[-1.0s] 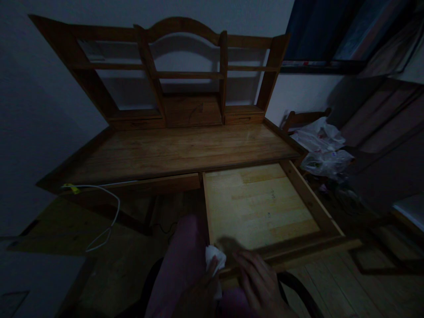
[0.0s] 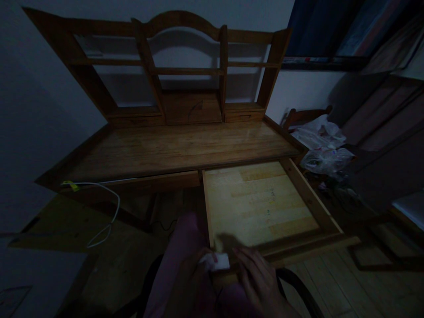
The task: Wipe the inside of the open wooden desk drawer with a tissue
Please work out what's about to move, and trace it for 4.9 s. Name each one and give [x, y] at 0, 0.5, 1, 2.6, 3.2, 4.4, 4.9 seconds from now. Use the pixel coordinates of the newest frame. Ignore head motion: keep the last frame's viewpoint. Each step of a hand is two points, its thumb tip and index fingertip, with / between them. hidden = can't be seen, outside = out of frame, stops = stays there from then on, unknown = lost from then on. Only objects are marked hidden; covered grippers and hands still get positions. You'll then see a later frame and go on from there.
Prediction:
white tissue: [217, 261] [230, 269] [229, 273] [276, 252] [258, 243] [274, 241] [272, 239]
left hand: [207, 263]/[218, 257] [229, 279]/[244, 273] [228, 283]/[249, 272] [260, 252]/[284, 263] [261, 251]/[257, 248] [275, 246]/[276, 240] [277, 243]/[271, 237]
right hand: [246, 271]/[236, 254] [249, 270]/[258, 249] [250, 293]/[240, 275] [247, 295]/[235, 291] [246, 290]/[235, 286] [246, 289]/[238, 289] [246, 288]/[235, 285]

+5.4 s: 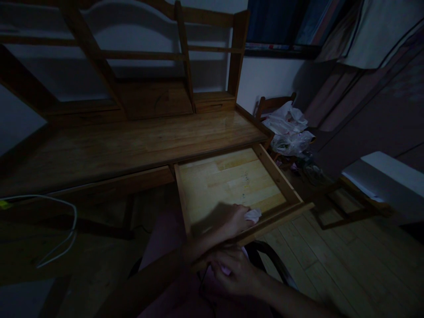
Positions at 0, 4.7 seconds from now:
right hand: [217, 266]/[207, 266] [250, 228]/[247, 227]

